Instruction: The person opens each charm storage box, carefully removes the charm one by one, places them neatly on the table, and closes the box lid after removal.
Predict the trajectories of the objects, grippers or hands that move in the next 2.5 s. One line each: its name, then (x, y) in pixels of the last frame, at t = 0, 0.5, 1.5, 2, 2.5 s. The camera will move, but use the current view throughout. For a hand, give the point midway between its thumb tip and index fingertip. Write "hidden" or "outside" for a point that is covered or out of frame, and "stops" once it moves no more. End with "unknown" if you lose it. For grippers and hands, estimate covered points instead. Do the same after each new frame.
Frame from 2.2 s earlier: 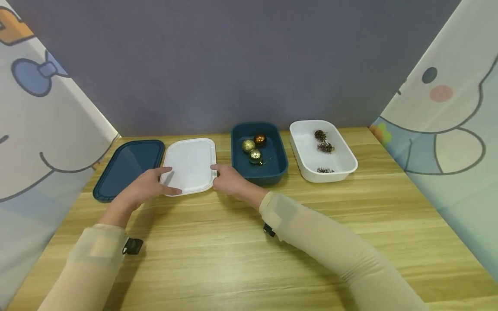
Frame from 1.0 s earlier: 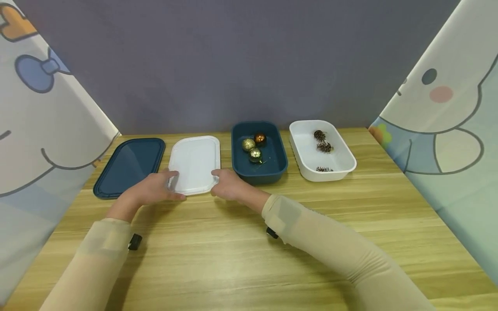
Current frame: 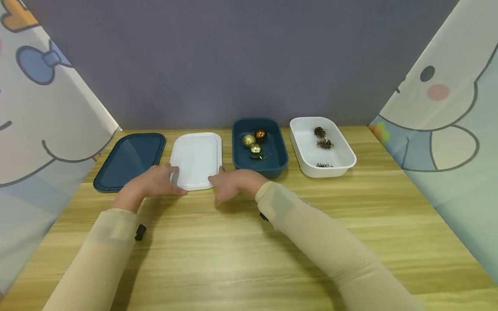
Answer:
left hand: (177, 182) (177, 183) (177, 183) (197, 171) unknown
right hand: (208, 191) (211, 194) (220, 204) (245, 183) unknown

